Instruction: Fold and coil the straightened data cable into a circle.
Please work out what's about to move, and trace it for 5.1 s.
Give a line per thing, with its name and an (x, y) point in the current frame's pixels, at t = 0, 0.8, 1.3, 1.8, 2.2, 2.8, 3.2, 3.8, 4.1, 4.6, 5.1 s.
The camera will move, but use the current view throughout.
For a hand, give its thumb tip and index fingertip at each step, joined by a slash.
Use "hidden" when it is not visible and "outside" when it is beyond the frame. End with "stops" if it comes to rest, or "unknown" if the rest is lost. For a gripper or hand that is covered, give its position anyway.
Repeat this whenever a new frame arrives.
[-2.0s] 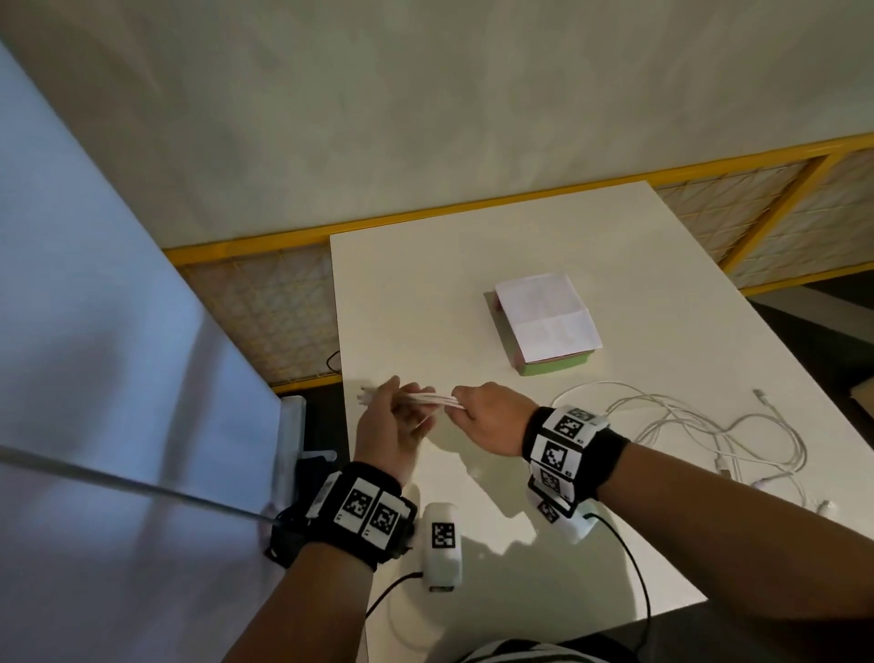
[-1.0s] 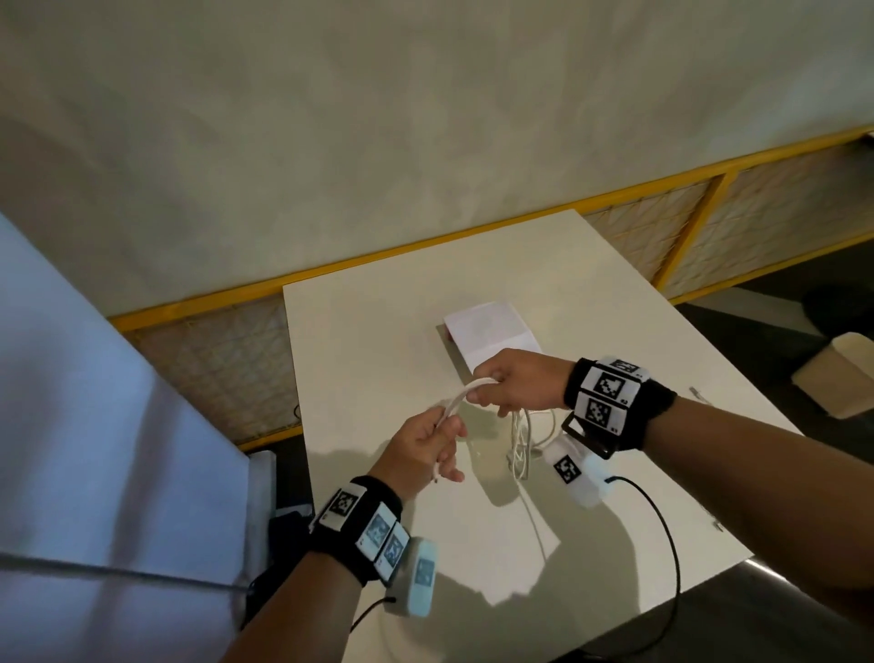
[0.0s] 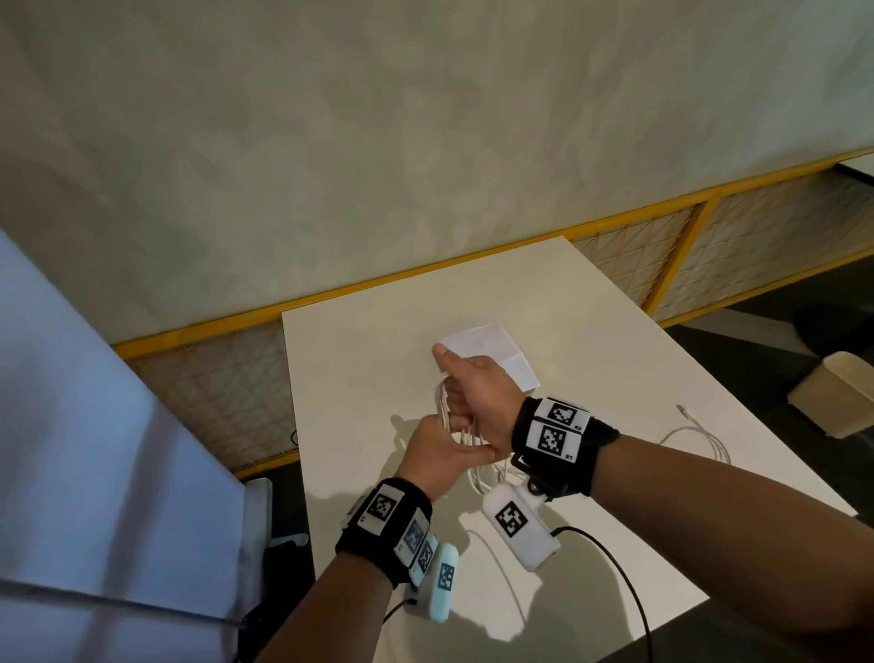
white data cable bundle: (457, 427) (452, 407) (452, 420) (423, 397) (413, 422) (445, 442) (458, 450) (453, 447) (451, 439) (450, 437) (450, 431)
left hand: (499, 451)/(486, 436) (466, 411)/(473, 434) (476, 413)/(461, 435) (445, 387)/(433, 414) (433, 394)/(420, 428) (487, 458)/(455, 459) (476, 464)/(472, 486) (479, 457)/(467, 473) (468, 444)/(466, 446) (484, 452)/(488, 454) (485, 455)/(491, 459)
right hand: (434, 345)/(470, 377) (441, 340)/(431, 378) (439, 335)/(433, 382) (449, 497)/(432, 474) (450, 523)/(481, 534) (465, 422)/(444, 391) (477, 408)/(452, 394) (472, 428)/(441, 409) (470, 416)/(438, 397) (459, 410)/(428, 404) (454, 400)/(425, 396)

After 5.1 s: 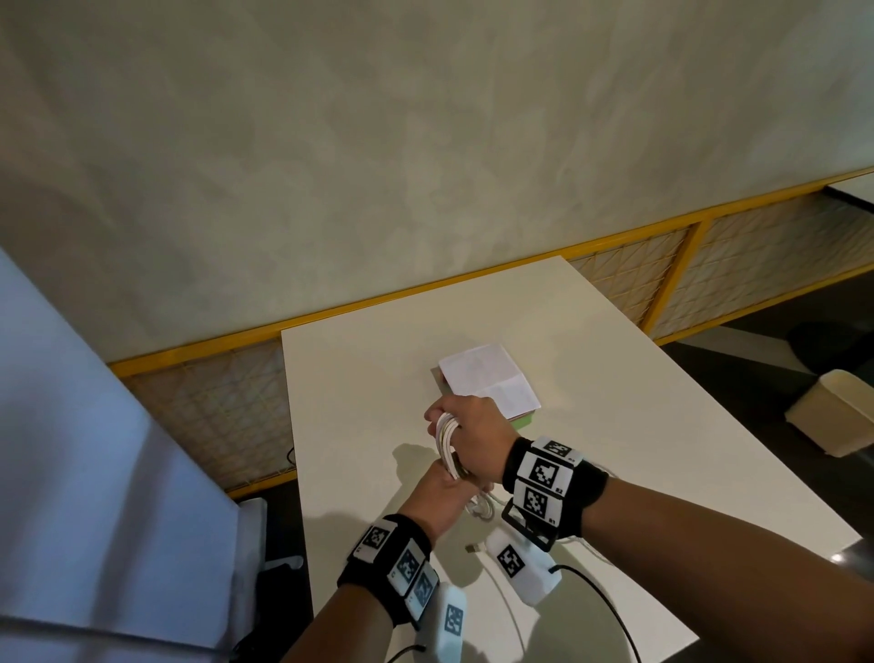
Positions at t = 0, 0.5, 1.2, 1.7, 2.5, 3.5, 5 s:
white data cable bundle: (452, 457) (449, 440) (425, 442) (403, 448) (452, 481) (460, 467) (447, 434)
left hand: (488, 482)/(494, 486) (473, 456)/(481, 467) (443, 413)/(440, 438) (435, 434)/(414, 456) (487, 508)/(477, 502) (486, 496)/(487, 462) (481, 459)/(475, 466)
right hand: (456, 425)/(427, 421) (451, 414)/(424, 409) (443, 508)/(439, 488) (490, 497)/(513, 502) (480, 477)/(493, 474) (479, 444)/(460, 432) (462, 410)/(433, 395)

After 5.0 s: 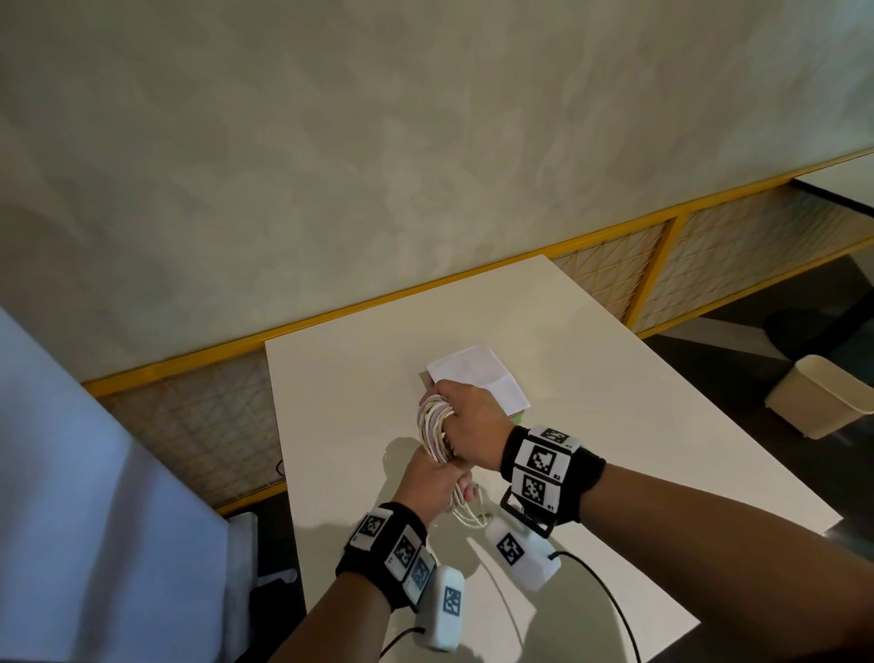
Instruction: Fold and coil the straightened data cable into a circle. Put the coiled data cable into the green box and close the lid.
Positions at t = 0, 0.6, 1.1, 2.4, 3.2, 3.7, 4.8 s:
white data cable bundle: (438, 440) (404, 437) (439, 486) (457, 501) (456, 494) (440, 494) (414, 504)
green box drawer: (516, 418) (516, 418) (516, 418) (516, 418) (516, 418) (516, 418) (504, 405)
left hand: (473, 463)/(468, 471) (437, 434)/(426, 451) (458, 501)/(456, 504) (446, 472)/(477, 472) (485, 498)/(482, 489) (461, 505)/(451, 508) (442, 502)/(423, 522)
right hand: (452, 415)/(423, 402) (470, 524)/(489, 534) (478, 487)/(458, 470) (473, 461)/(452, 442) (466, 469)/(426, 436) (479, 436)/(453, 404) (519, 460)/(500, 422)

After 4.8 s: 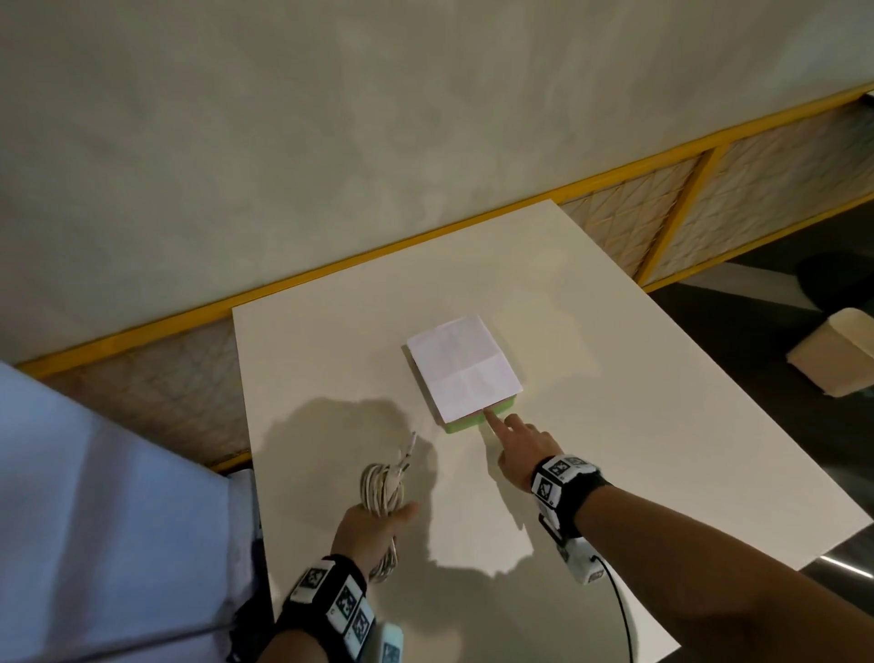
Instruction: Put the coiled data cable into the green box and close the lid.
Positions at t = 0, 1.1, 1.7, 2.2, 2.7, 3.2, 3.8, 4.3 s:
white data cable bundle: (382, 509) (428, 495) (481, 434) (487, 449) (494, 455) (502, 446) (498, 436) (497, 437)
green box drawer: (479, 416) (503, 445) stops
left hand: (414, 505)/(392, 529) (446, 509)/(437, 529) (493, 445)/(502, 450) (542, 541)/(509, 478) (546, 522)/(510, 477) (499, 517)/(483, 464) (494, 511)/(487, 470) (492, 514)/(488, 467)
right hand: (506, 453)/(486, 408) (530, 479)/(527, 465) (460, 448)/(467, 447) (473, 460)/(483, 453) (479, 461)/(483, 470) (525, 461)/(527, 448) (507, 443)/(520, 421) (496, 435)/(509, 415)

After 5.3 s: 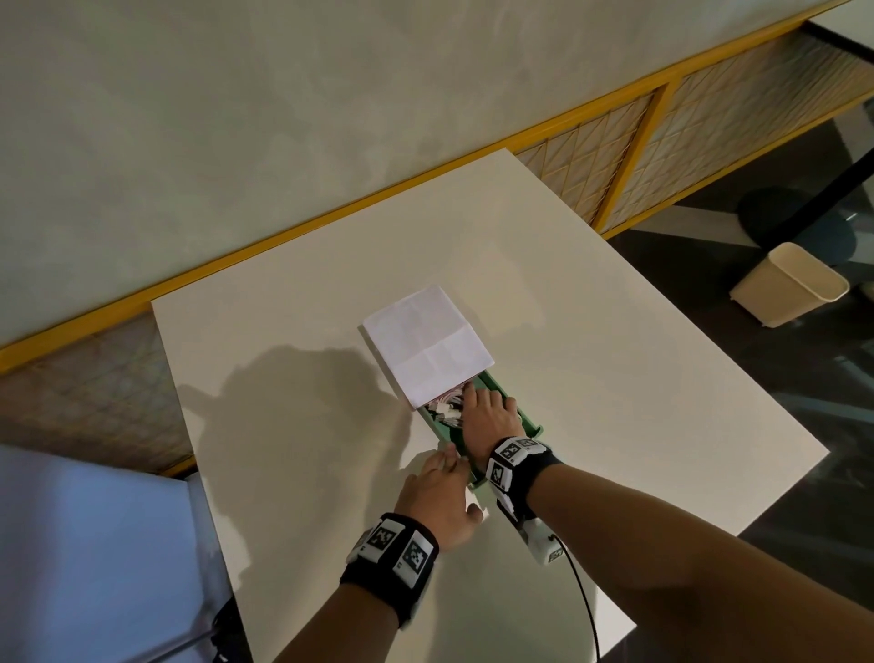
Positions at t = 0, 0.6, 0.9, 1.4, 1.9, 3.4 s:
green box drawer: (475, 427) (475, 427) (475, 427) (468, 425) (458, 413) (446, 397)
left hand: (476, 502)/(469, 457) (449, 460)/(449, 406) (447, 463)/(444, 406) (428, 428)/(428, 389) (418, 430)/(422, 386) (400, 431)/(422, 388)
right hand: (466, 415)/(472, 388) (451, 417)/(468, 379) (480, 431)/(475, 385) (480, 491)/(484, 430) (464, 458)/(471, 409) (503, 356)/(470, 382)

